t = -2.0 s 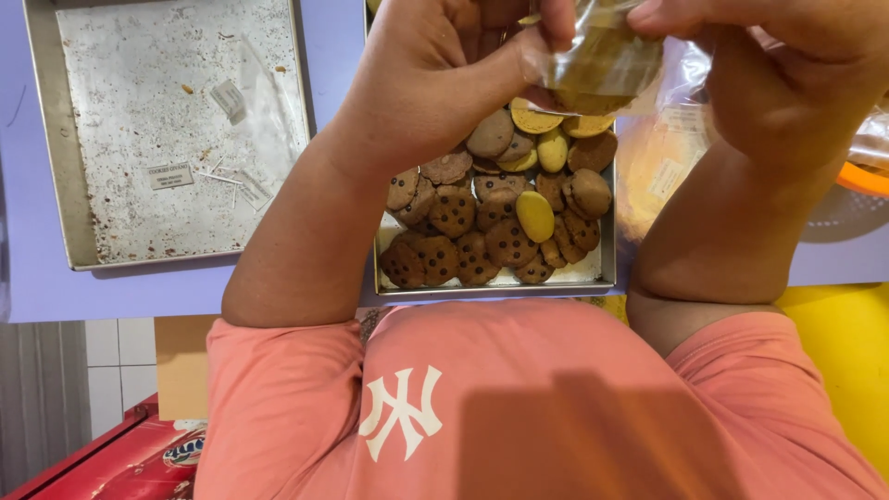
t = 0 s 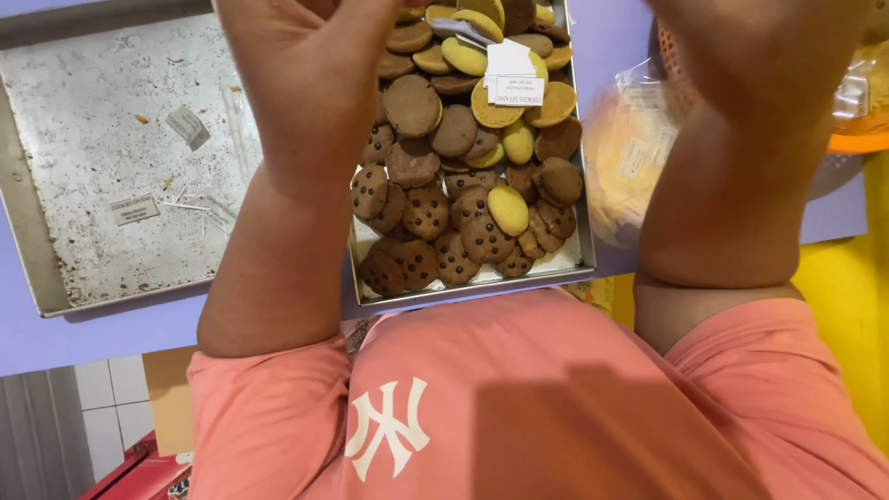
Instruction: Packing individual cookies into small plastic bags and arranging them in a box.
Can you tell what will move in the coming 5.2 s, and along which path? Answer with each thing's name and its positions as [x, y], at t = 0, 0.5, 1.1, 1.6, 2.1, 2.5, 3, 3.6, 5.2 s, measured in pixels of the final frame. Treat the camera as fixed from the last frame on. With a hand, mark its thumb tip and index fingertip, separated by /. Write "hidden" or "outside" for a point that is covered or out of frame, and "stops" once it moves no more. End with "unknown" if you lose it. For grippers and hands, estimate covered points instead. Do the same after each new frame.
small clear plastic bag with label: hidden hidden hidden hidden [635, 126] [685, 113] [697, 115] [640, 102] [559, 49]

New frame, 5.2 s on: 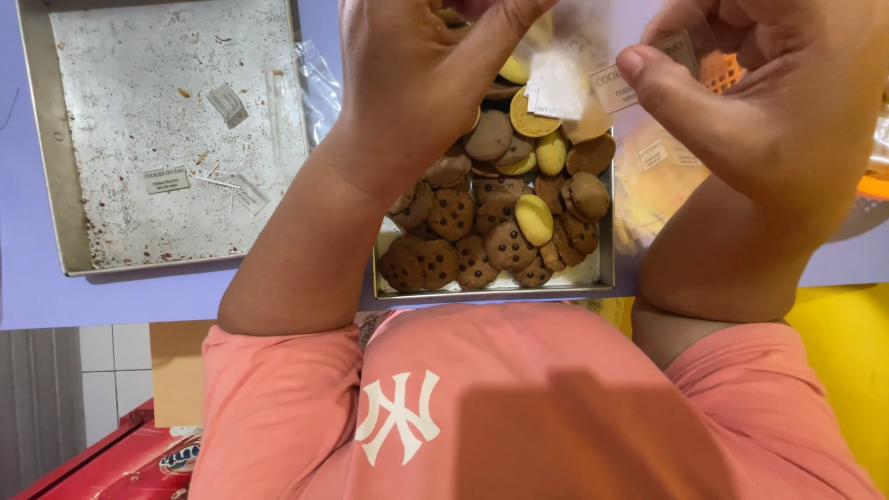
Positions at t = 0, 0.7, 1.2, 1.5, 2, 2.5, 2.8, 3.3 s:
small clear plastic bag with label: [611, 58] [547, 43] [554, 53] [542, 46] [572, 33] [567, 49] [557, 65] [558, 35]
left hand: outside/[500, 15] outside outside outside [575, 18]/[579, 15] outside/[597, 23] outside/[595, 9] outside/[563, 23]
right hand: [627, 48]/[662, 52] [592, 7]/outside [586, 4]/outside [574, 10]/outside [604, 16]/outside [584, 15]/outside [581, 27]/[648, 2] outside/[604, 12]

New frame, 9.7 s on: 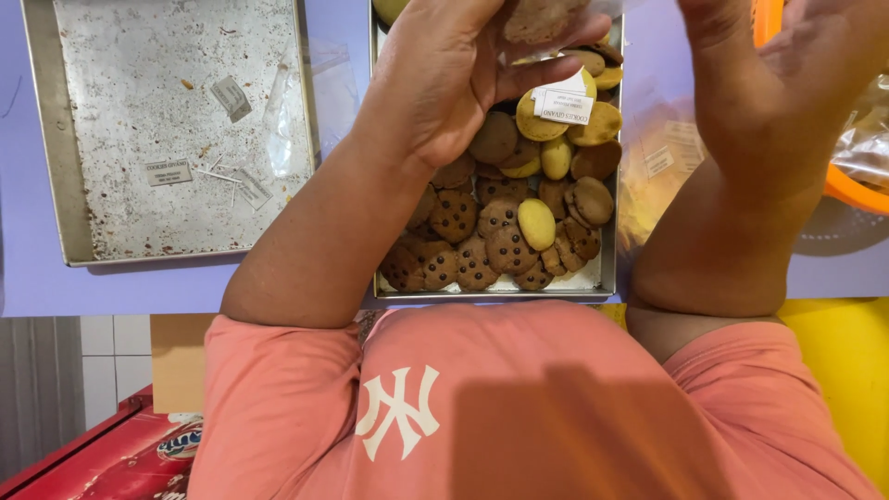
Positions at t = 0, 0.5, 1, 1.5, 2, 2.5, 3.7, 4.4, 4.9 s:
small clear plastic bag with label: [553, 25] [588, 20] outside [613, 20] outside [604, 17] [592, 45] [575, 69] [575, 19]
brown chocolate chip cookie: [545, 17] [564, 17] outside [610, 43] [596, 8] [599, 36] [596, 56] [580, 77] [586, 24]
left hand: outside outside outside [607, 34]/outside outside outside [592, 39]/[603, 6] [595, 49]/outside [582, 21]/outside

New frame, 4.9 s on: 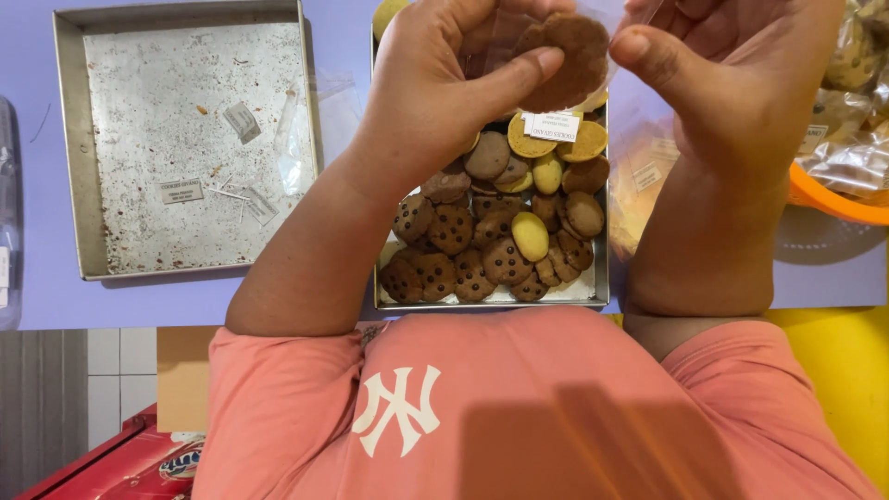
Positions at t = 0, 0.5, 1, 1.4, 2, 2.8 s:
small clear plastic bag with label: [553, 58] [557, 58] [559, 54] [560, 62] [564, 84] [564, 104]
brown chocolate chip cookie: [563, 62] [561, 61] [565, 54] [561, 62] [567, 95] [570, 107]
left hand: [558, 60]/[566, 22] [547, 31]/[562, 5] [543, 25]/outside [539, 25]/[556, 6] [550, 64]/[573, 23] [503, 86]/[531, 99]
right hand: [610, 42]/outside [612, 44]/[634, 16] outside/[656, 13] [605, 34]/[629, 19] [603, 48]/[621, 38] [627, 51]/[611, 73]

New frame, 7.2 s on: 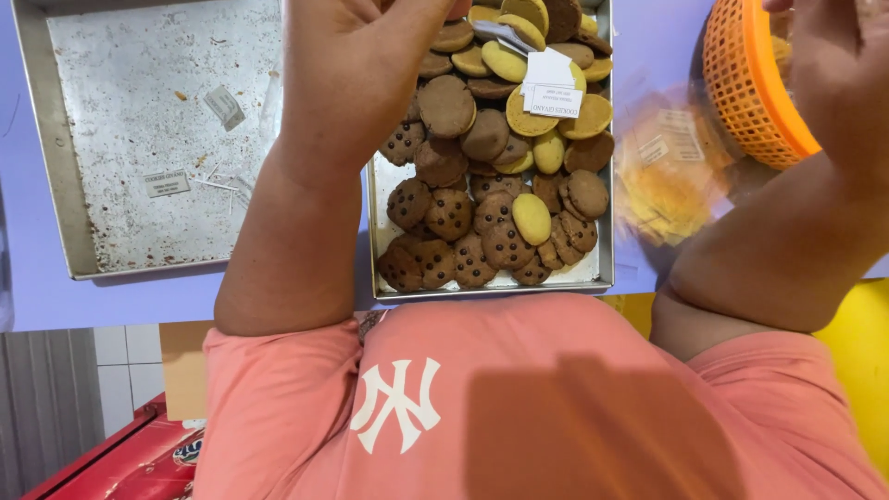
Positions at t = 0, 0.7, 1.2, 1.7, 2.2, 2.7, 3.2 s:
small clear plastic bag: hidden hidden [678, 147] [710, 91] [617, 36] [588, 31] [570, 52]

